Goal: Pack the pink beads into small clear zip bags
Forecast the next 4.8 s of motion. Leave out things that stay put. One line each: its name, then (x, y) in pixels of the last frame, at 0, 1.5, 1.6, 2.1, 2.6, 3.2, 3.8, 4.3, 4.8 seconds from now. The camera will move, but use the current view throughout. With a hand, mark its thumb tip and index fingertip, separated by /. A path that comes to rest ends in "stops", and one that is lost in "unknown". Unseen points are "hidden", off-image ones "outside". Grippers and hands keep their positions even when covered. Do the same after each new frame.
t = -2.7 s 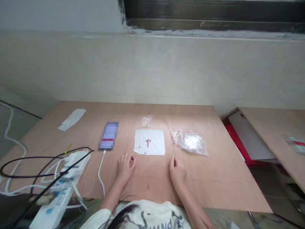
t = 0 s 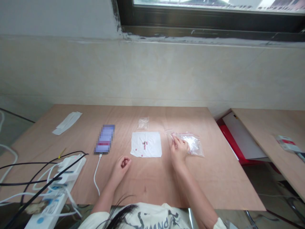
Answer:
small clear zip bag: (172, 136) (146, 165) (146, 166) (147, 159) (141, 151) (138, 148) stops
left hand: (131, 160)/(130, 162) (149, 162)/(148, 165) (149, 162)/(146, 167) (145, 163)/(144, 169) (136, 151)/(137, 155) (133, 149)/(132, 151) (135, 146)/(133, 147) (134, 144)/(132, 144) (133, 144)/(132, 143)
right hand: (175, 142)/(172, 137) (147, 161)/(148, 165) (148, 163)/(149, 168) (147, 162)/(143, 159) (145, 149)/(147, 147) (145, 147)/(146, 150) (146, 145)/(147, 150) stops

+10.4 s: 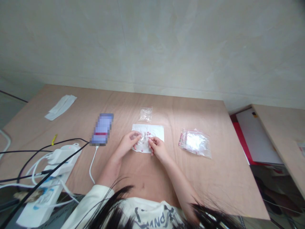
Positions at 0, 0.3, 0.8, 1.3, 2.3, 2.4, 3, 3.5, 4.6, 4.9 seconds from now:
small clear zip bag: (143, 140) (143, 140) (144, 150) (149, 154) (147, 152) (149, 154) (151, 157) (148, 128) (145, 114) (145, 114)
left hand: (143, 136)/(142, 136) (140, 137)/(140, 135) (143, 143)/(144, 142) (144, 152)/(145, 152) (144, 143)/(144, 146) (145, 143)/(145, 146) (145, 147)/(144, 149) (128, 134)/(130, 133) (128, 150)/(129, 148) (127, 148)/(128, 146)
right hand: (148, 140)/(150, 143) (149, 140)/(149, 143) (152, 144)/(149, 146) (156, 151)/(157, 155) (151, 144)/(152, 146) (150, 144)/(151, 146) (156, 146)/(156, 151) (151, 127)/(150, 130) (187, 143)/(189, 137) (194, 143)/(193, 137)

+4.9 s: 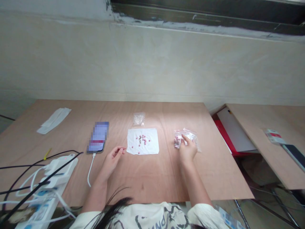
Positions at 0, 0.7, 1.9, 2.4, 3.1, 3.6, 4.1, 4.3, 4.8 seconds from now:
small clear zip bag: (180, 140) (142, 148) (136, 147) (134, 145) (134, 145) (135, 142) (130, 144) (130, 143) (133, 139)
pink bead: hidden hidden hidden hidden hidden (154, 124) (157, 115) (153, 123) hidden
left hand: (124, 149)/(126, 149) (140, 153)/(140, 154) (130, 146)/(130, 150) (127, 147)/(127, 149) (128, 145)/(125, 145) (128, 144)/(127, 144) (123, 146)/(123, 145) (123, 145)/(122, 145) (127, 149)/(124, 149)
right hand: (183, 139)/(182, 135) (145, 151)/(144, 152) (144, 141)/(146, 142) (142, 146)/(143, 148) (143, 146)/(143, 148) (144, 143)/(144, 147) (158, 115)/(157, 115) (154, 123)/(152, 124) (142, 137)/(141, 141)

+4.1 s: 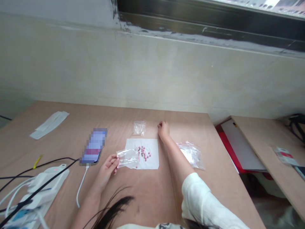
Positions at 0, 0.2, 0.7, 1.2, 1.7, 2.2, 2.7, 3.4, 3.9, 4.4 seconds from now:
small clear zip bag: (128, 158) (127, 157) (131, 154) (133, 176) (136, 169) (136, 168) (139, 128) stops
small clear zip bag: hidden hidden hidden hidden hidden hidden hidden (189, 158) (209, 151) hidden
pink bead: (159, 125) (154, 134) hidden hidden hidden hidden hidden hidden hidden hidden
left hand: (120, 160)/(120, 158) (120, 159)/(119, 158) (123, 165)/(120, 164) (119, 166)/(123, 160) (131, 160)/(132, 162) (132, 158)/(134, 162) (119, 154)/(121, 153) (118, 160)/(119, 159) (117, 166)/(118, 165) (119, 164)/(120, 163)
right hand: (160, 125)/(158, 125) (155, 134)/(153, 134) (141, 151)/(140, 155) (139, 163)/(143, 166) (140, 156)/(142, 160) (138, 156)/(140, 159) (140, 129)/(140, 132) (196, 152)/(196, 151) (210, 152)/(211, 150) unknown

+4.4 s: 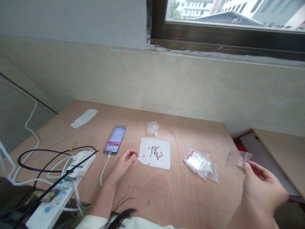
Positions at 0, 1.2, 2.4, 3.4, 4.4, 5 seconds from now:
small clear zip bag: hidden (154, 168) (147, 157) (145, 156) stops
left hand: (137, 155)/(138, 154) (154, 170)/(152, 171) (142, 157)/(142, 159) (141, 157)/(138, 157) (141, 154)/(138, 150) (142, 153)/(139, 149)

